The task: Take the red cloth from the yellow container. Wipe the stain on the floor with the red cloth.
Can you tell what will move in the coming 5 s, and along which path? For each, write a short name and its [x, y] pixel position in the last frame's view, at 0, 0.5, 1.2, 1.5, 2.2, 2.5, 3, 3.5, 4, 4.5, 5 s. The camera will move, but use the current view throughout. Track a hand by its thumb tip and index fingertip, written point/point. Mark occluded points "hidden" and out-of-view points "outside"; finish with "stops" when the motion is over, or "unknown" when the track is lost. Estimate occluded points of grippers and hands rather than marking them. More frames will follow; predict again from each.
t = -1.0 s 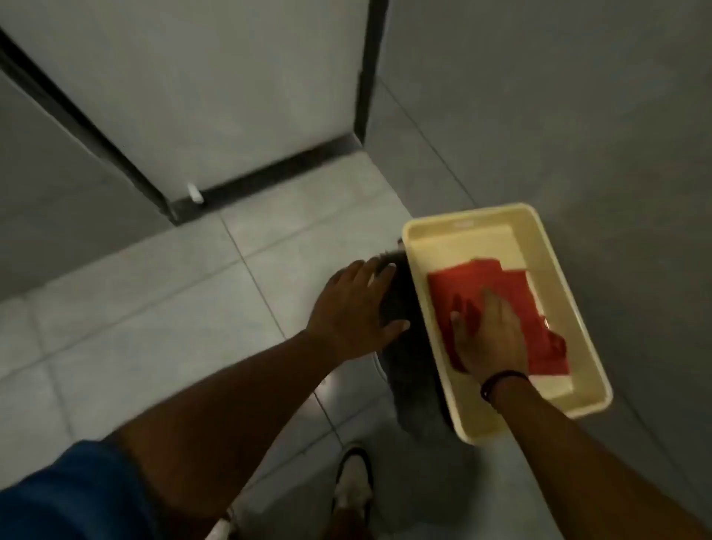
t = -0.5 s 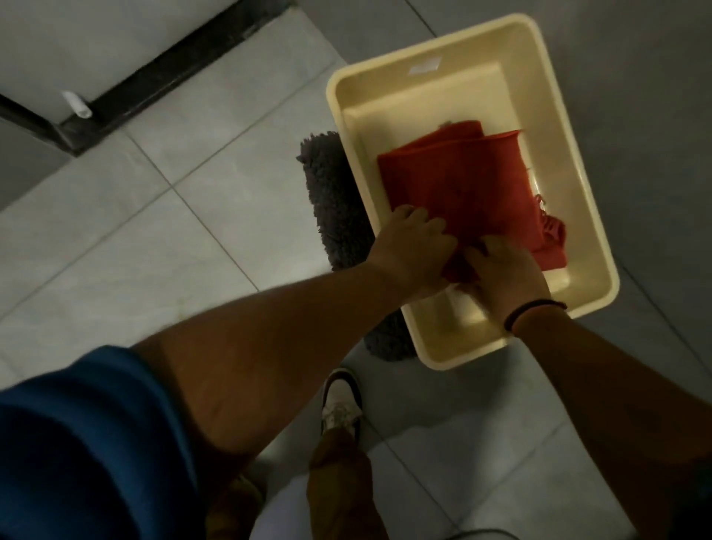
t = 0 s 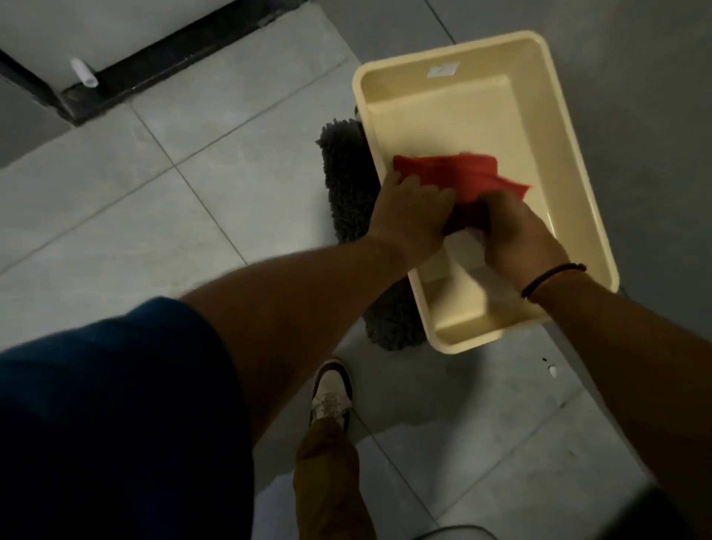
red cloth: [458, 187] [126, 208] [164, 306] [181, 295] [182, 334] [201, 301] [199, 303] [193, 304] [196, 304] [163, 333] [145, 332]
left hand: [450, 218]/[443, 209] [87, 168]/[107, 173] [152, 333]/[146, 300] [156, 380]/[120, 329] [153, 382]/[119, 328] [156, 382]/[120, 327] [155, 383]/[120, 326] [154, 382]/[120, 327] [156, 382]/[119, 327] [160, 371]/[109, 329] [170, 342]/[162, 334]
right hand: [479, 222]/[467, 205] [165, 200]/[186, 173] [198, 325]/[202, 306] [176, 305]/[172, 279] [189, 356]/[174, 330] [199, 316]/[195, 287] [198, 319]/[193, 290] [196, 321]/[187, 292] [205, 321]/[194, 294] [209, 352]/[188, 329] [171, 313]/[174, 312]

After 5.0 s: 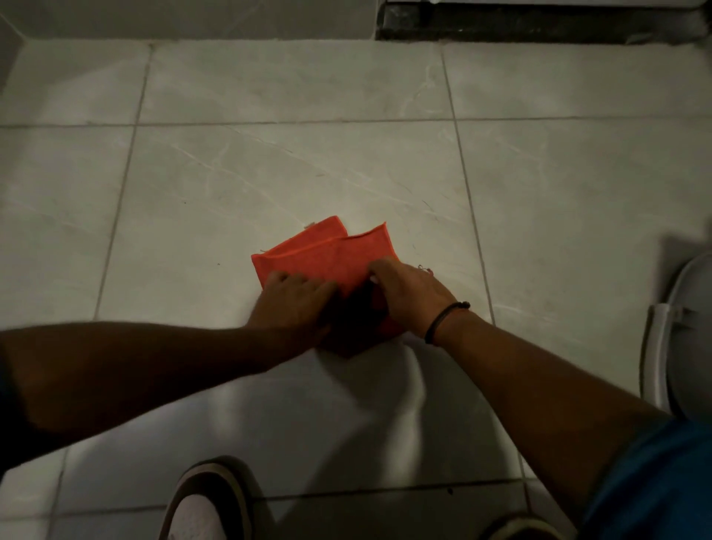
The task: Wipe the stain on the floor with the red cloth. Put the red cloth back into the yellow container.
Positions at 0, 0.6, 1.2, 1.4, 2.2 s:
red cloth: [334, 278] [337, 289] [357, 244] [495, 112] hidden
left hand: [333, 321]/[329, 300] [309, 378]/[312, 353] [322, 230]/[310, 225] [453, 34]/[425, 40] unknown
right hand: [372, 277]/[374, 280] [374, 319]/[369, 305] [398, 245]/[397, 239] [591, 94]/[572, 108] unknown

